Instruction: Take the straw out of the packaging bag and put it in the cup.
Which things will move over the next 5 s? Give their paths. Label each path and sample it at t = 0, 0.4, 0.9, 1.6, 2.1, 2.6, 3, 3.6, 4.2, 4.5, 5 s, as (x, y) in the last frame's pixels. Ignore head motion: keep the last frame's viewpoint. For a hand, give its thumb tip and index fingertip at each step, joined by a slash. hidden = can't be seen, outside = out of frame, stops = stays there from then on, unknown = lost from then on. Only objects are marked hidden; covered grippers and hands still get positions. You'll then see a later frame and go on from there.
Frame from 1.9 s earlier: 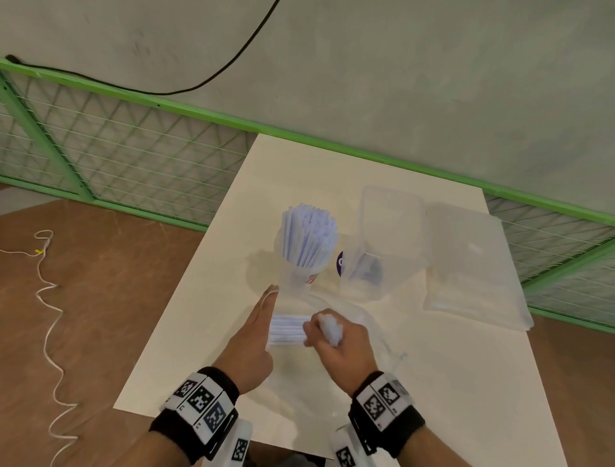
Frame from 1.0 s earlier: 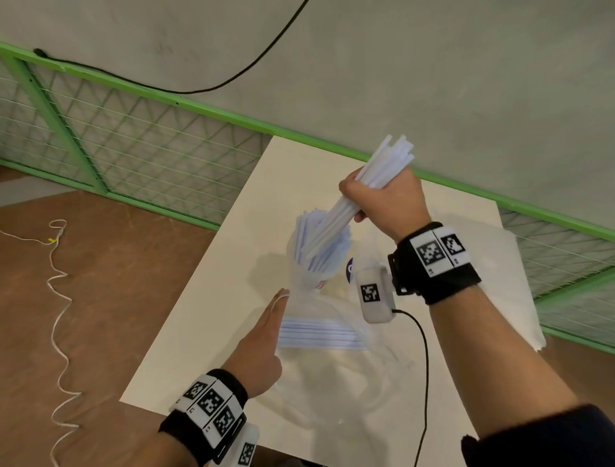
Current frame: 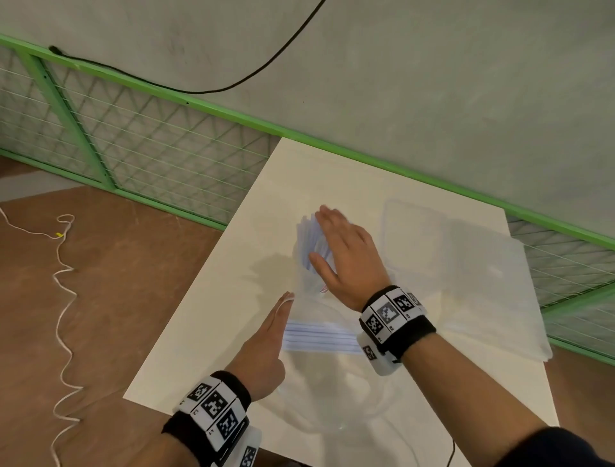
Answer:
large bunch of pale blue wrapped straws: (324, 338) (324, 338) (324, 338) (327, 343) (329, 353) (330, 355) (348, 345) (358, 348) (377, 358) (454, 317) (396, 346)
thin clear plastic straw bag: (338, 369) (338, 369) (338, 369) (338, 369) (338, 369) (338, 369) (338, 369) (338, 369) (338, 369) (338, 369) (323, 378)
left hand: (270, 359)/(293, 293) (269, 361)/(293, 294) (270, 359)/(294, 293) (274, 364)/(301, 296) (273, 363)/(300, 296) (272, 359)/(298, 293) (272, 355)/(297, 289) (278, 356)/(303, 291) (276, 355)/(299, 291) (265, 358)/(310, 321) (241, 422)/(283, 409)
right hand: (315, 250)/(320, 213) (302, 244)/(302, 211) (325, 241)/(307, 231) (314, 347)/(305, 328) (305, 358)/(306, 342) (300, 358)/(304, 346) (325, 339)/(331, 341) (331, 336)/(343, 351) (349, 349)/(357, 372) (425, 295)/(412, 299) (375, 333)/(373, 335)

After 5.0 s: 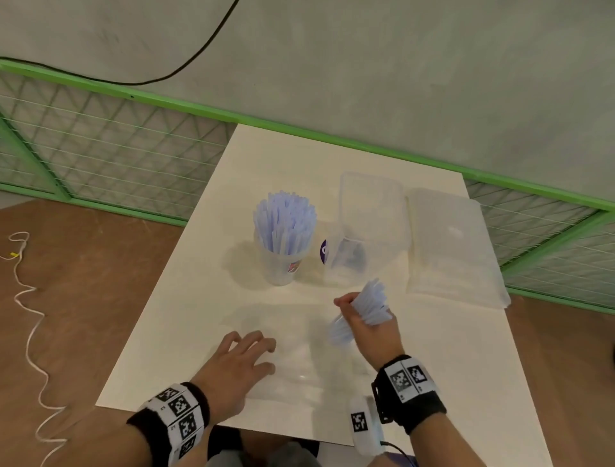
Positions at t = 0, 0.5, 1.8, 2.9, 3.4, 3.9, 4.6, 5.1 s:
large bunch of pale blue wrapped straws: (361, 312) (398, 294) (315, 197) (289, 210) hidden hidden hidden hidden
thin clear plastic straw bag: (293, 351) (308, 335) (285, 338) stops
left hand: (221, 408)/(262, 389) (249, 398)/(272, 353) (291, 215)/(303, 208) (285, 219)/(282, 166) (278, 215)/(283, 188) (277, 236)/(278, 229) (280, 220)/(293, 200) (279, 221)/(286, 204)
right hand: (343, 303)/(340, 305) (382, 286)/(378, 286) (295, 194)/(297, 199) (287, 219)/(303, 170) (292, 229)/(292, 198) (290, 223)/(292, 202) (298, 232)/(298, 221) (304, 223)/(304, 183)

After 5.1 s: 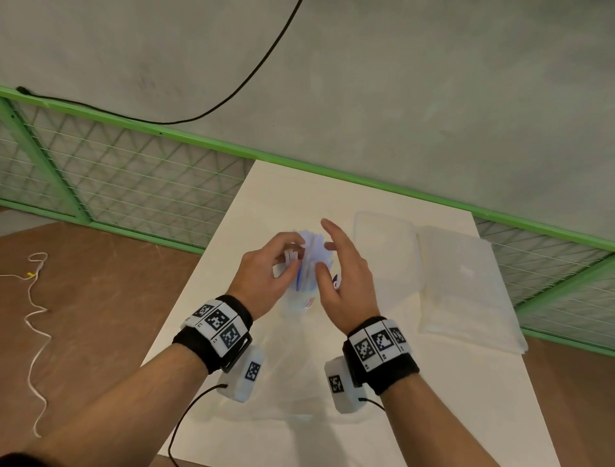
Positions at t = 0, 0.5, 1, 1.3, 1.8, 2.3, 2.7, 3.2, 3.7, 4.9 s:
left hand: (296, 259)/(304, 243) (293, 269)/(306, 256) (290, 277)/(302, 255) (288, 290)/(296, 255) (297, 279)/(305, 250) (298, 276)/(303, 272) (292, 287)/(290, 249) (285, 302)/(295, 258) (286, 304)/(290, 257) unknown
right hand: (320, 261)/(322, 224) (316, 257)/(310, 247) (317, 255)/(305, 241) (315, 273)/(306, 250) (313, 257)/(313, 256) (317, 269)/(318, 275) (309, 286)/(314, 247) (310, 293)/(310, 251) (311, 281)/(304, 268) unknown

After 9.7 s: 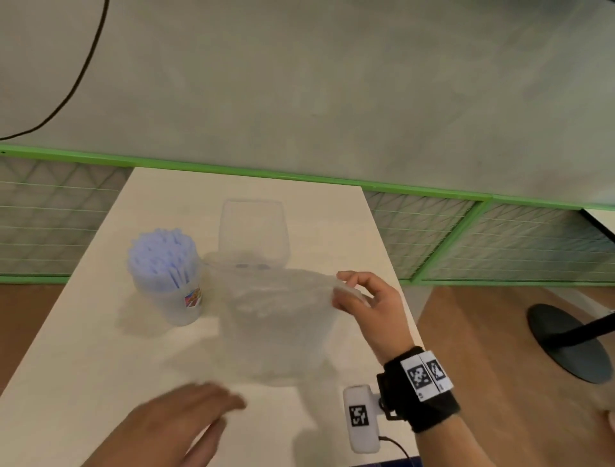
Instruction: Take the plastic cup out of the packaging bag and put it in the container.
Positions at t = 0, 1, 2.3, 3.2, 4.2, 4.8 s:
full translucent bag of clear plastic items: hidden (304, 322) (298, 309) (290, 308) (289, 321) (288, 323)

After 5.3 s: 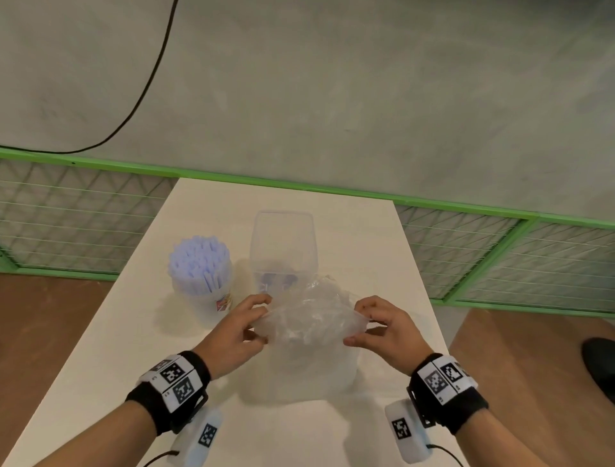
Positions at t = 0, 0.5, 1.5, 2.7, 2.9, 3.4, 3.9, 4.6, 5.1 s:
full translucent bag of clear plastic items: (307, 339) (310, 335) (309, 335) (308, 325) (278, 320) (216, 331) (214, 330) (214, 334) (211, 330)
left hand: (270, 340)/(280, 320) (286, 360)/(271, 350) (287, 371)/(261, 346) (301, 382)/(279, 315) (275, 378)/(252, 310) (213, 382)/(193, 332) (213, 380)/(197, 337) (220, 381)/(201, 345) (221, 381)/(199, 338)
right hand: (344, 341)/(353, 331) (336, 347)/(344, 332) (332, 372)/(353, 315) (312, 377)/(325, 323) (285, 372)/(300, 317) (214, 386)/(235, 314) (238, 355)/(247, 308) (245, 329)/(245, 300) (251, 292)/(248, 266)

